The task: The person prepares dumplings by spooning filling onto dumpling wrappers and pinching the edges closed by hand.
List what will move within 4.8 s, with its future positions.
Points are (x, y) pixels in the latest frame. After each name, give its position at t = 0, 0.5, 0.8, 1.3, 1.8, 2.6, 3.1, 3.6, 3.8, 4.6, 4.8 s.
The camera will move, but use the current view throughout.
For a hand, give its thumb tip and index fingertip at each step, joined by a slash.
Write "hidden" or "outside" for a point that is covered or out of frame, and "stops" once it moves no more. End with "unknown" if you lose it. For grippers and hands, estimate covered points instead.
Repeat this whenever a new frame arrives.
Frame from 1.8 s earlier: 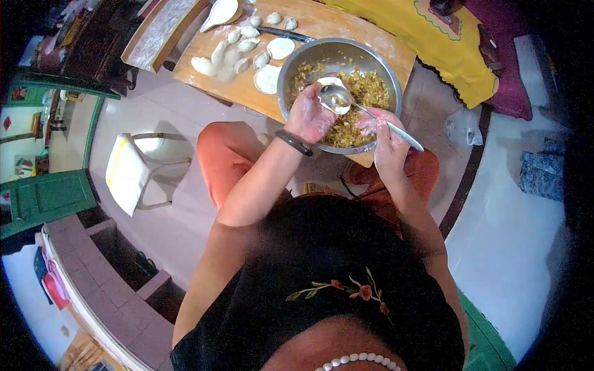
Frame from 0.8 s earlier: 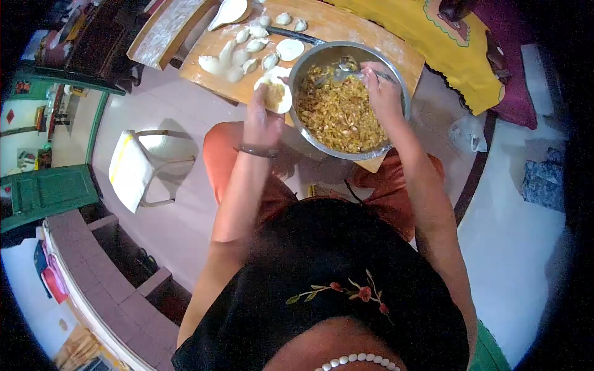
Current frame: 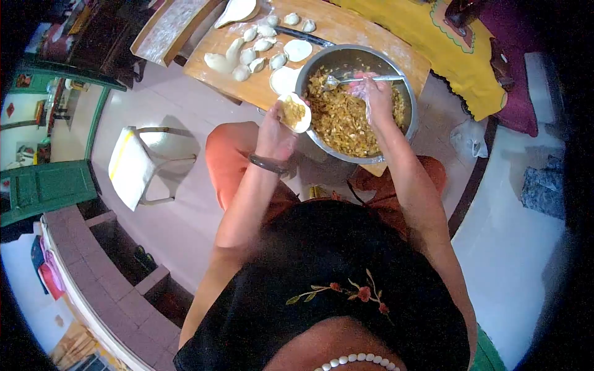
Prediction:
metal spoon: (362, 80) (387, 97) (382, 138) (404, 136) (414, 139) (394, 140) (389, 137) (385, 151) (392, 145) (391, 141) (409, 127)
round white dumpling wrapper: (293, 112) (328, 101) (337, 105) (342, 113) (347, 122) (340, 122) (335, 124) (340, 120) (342, 123) (338, 121) (325, 111)
left hand: (278, 101)/(294, 95) (313, 89)/(329, 89) (321, 95)/(338, 93) (329, 101)/(347, 95) (333, 110)/(349, 103) (325, 109)/(340, 103) (322, 111)/(337, 101) (323, 109)/(343, 104) (324, 110)/(344, 105) (325, 109)/(339, 101) (310, 100)/(325, 92)
right hand: (366, 75)/(357, 75) (399, 95)/(386, 92) (381, 136)/(373, 127) (412, 136)/(401, 127) (429, 142)/(416, 135) (405, 140)/(394, 135) (401, 134)/(390, 131) (389, 152)/(379, 145) (399, 145)/(389, 139) (401, 139)/(392, 136) (416, 126)/(405, 123)

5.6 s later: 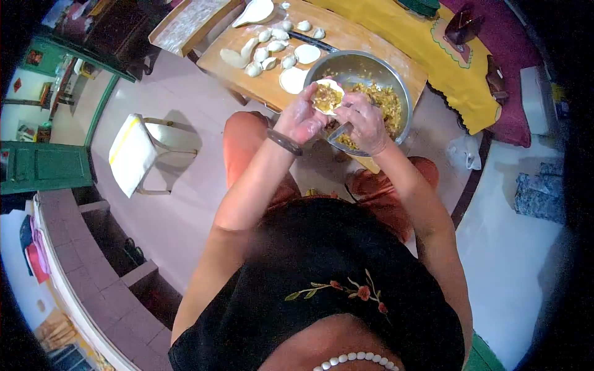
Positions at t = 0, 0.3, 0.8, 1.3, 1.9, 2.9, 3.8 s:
metal spoon: (342, 128) (357, 116) (369, 116) (373, 121) (385, 119) (385, 121) (379, 127)
round white dumpling wrapper: (327, 96) (332, 103) (340, 114) (343, 118) (353, 118) (345, 110) (345, 110)
left hand: (315, 85)/(336, 85) (319, 88)/(337, 92) (350, 118)/(353, 102) (352, 119)/(347, 94) (369, 128)/(365, 93) (328, 103)/(334, 80) (332, 107)/(346, 85)
right hand: (345, 117)/(342, 108) (348, 113)/(348, 106) (355, 113)/(358, 106) (352, 118)/(356, 106) (369, 115)/(369, 110) (367, 110)/(364, 104) (359, 117)/(361, 109)

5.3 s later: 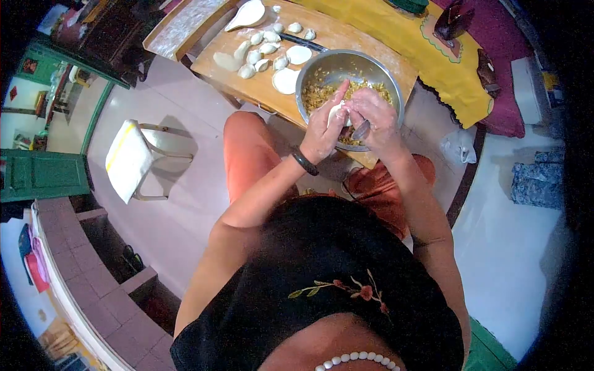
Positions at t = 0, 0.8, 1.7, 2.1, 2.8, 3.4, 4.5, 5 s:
metal spoon: (361, 131) (365, 129) (380, 93) (374, 79) (355, 57) (364, 70) (364, 69) (371, 73)
round white dumpling wrapper: (339, 114) (344, 120) (363, 108) (361, 98) (348, 83) (335, 74) (323, 54) (326, 38)
left hand: (342, 108)/(344, 82) (338, 107)/(339, 83) (352, 88)/(373, 107) (354, 76)/(371, 91) (344, 60)/(350, 75) (316, 38)/(341, 47) (331, 51)/(334, 48) (331, 29)/(327, 26)
right hand: (351, 107)/(349, 103) (349, 113)/(351, 108) (373, 91)/(359, 71) (368, 76)/(349, 67) (348, 58)/(331, 50) (363, 49)/(351, 46) (368, 49)/(357, 42) (379, 51)/(362, 51)

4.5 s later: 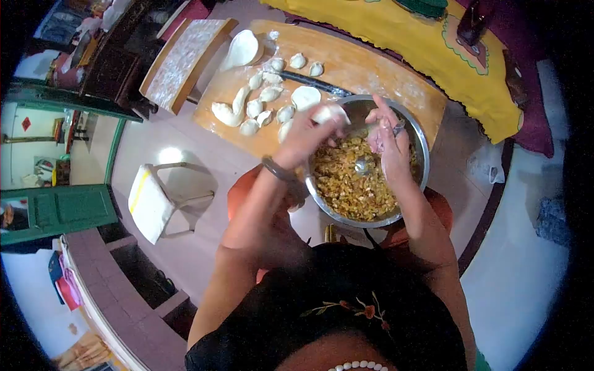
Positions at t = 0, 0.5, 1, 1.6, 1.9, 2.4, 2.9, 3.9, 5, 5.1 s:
metal spoon: (380, 146) (390, 145) (388, 149) (389, 149) (386, 155) (392, 141) (360, 133) (370, 157) (342, 175) (343, 177)
round white dumpling wrapper: (330, 114) (336, 71) stops
round white dumpling wrapper: (305, 97) (305, 97) (305, 97) (313, 98) (298, 86) (281, 171) (293, 181) stops
left hand: (338, 120)/(342, 110) (339, 64)/(335, 58) (309, 101)/(300, 91) (311, 100)/(300, 97) (297, 93)/(291, 89) (280, 169)/(287, 158) (287, 172)/(299, 167) stops
right hand: (386, 117)/(372, 102) (400, 113)/(379, 110) (396, 122)/(374, 120) (397, 122)/(376, 123) (399, 130)/(386, 142) (396, 140)/(395, 134) (360, 131)/(360, 134) (389, 149)/(378, 151) (347, 183)/(341, 174) (350, 183)/(343, 174)

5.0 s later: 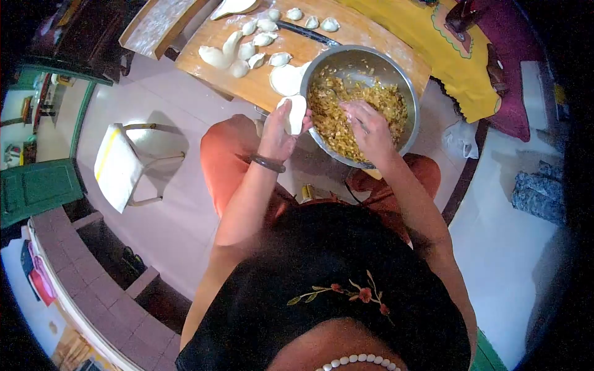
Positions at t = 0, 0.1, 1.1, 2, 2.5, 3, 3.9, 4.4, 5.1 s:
metal spoon: (346, 108) (348, 109) (388, 96) (414, 130) (415, 138) (411, 128) (377, 148) (420, 153) (405, 170)
round white dumpling wrapper: (293, 114) (293, 114) (297, 104) (322, 125) (330, 134) (348, 121) (355, 103) (357, 108) (355, 108)
left hand: (288, 100)/(298, 101) (288, 101)/(298, 101) (285, 93)/(294, 90) (310, 115)/(317, 109) (318, 122)/(329, 116) (336, 106)/(353, 101) (341, 93)/(361, 92) stops
right hand: (351, 117)/(346, 106) (354, 117)/(348, 107) (404, 95)/(391, 93) (429, 130)/(418, 127) (430, 138)/(421, 135) (430, 130)/(418, 127) (371, 173)/(379, 156) (438, 168)/(429, 155) (407, 184)/(408, 176)

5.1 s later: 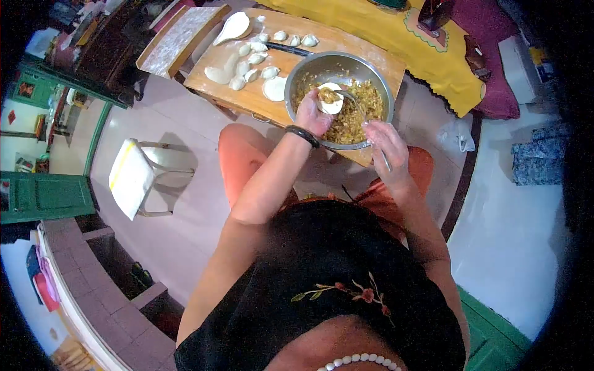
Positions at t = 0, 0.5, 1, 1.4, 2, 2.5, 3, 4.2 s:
metal spoon: (366, 123) (373, 126) (367, 119) (375, 142) (376, 117) (364, 117) (359, 133) (371, 129)
round white dumpling wrapper: (329, 98) (325, 94) (328, 94) (323, 92) (323, 93) (328, 93) (325, 92) (323, 86)
left hand: (317, 88)/(332, 84) (313, 86)/(327, 80) (315, 85)/(333, 81) (310, 83)/(327, 78) (309, 84)/(327, 79) (314, 83)/(328, 77) (310, 81)/(324, 75) (308, 76)/(321, 69)
right hand: (372, 138)/(368, 127) (381, 145)/(375, 129) (378, 136)/(373, 126) (384, 152)/(375, 142) (389, 129)/(381, 121) (371, 134)/(367, 123) (369, 153)/(364, 140) (381, 141)/(375, 130)

